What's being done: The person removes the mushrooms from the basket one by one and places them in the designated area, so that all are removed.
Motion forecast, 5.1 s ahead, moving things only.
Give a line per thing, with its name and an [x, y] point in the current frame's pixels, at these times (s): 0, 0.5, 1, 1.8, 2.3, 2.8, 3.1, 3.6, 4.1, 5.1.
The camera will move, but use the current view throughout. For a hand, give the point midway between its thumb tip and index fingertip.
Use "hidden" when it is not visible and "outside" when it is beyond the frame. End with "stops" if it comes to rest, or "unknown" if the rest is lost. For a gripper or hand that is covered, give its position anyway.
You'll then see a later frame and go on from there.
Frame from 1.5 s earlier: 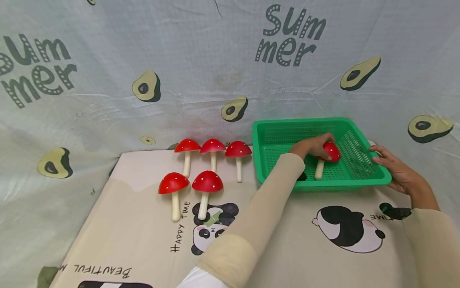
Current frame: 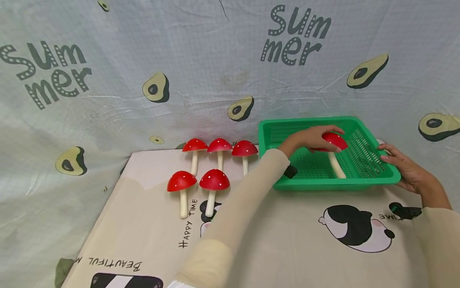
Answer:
red-capped toy mushroom: [333, 151] [325, 142] [315, 143] [298, 152] [292, 157] [284, 159] [274, 154] [260, 152] [251, 152] [239, 168]
left hand: [338, 143] [329, 133] [320, 129] [304, 139] [299, 145] [291, 147] [281, 143] [268, 142] [255, 141] [242, 161]

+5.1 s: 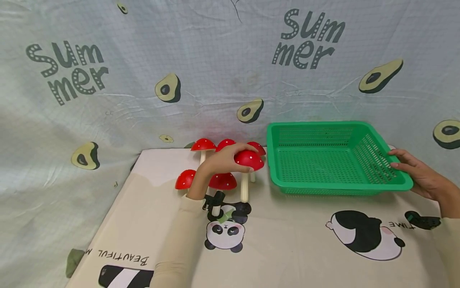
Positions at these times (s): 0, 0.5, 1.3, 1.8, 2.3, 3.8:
red-capped toy mushroom: [247, 169] [248, 178] [251, 186] [253, 189] [253, 191] hidden
left hand: [251, 162] [251, 173] [256, 180] [257, 184] [257, 185] unknown

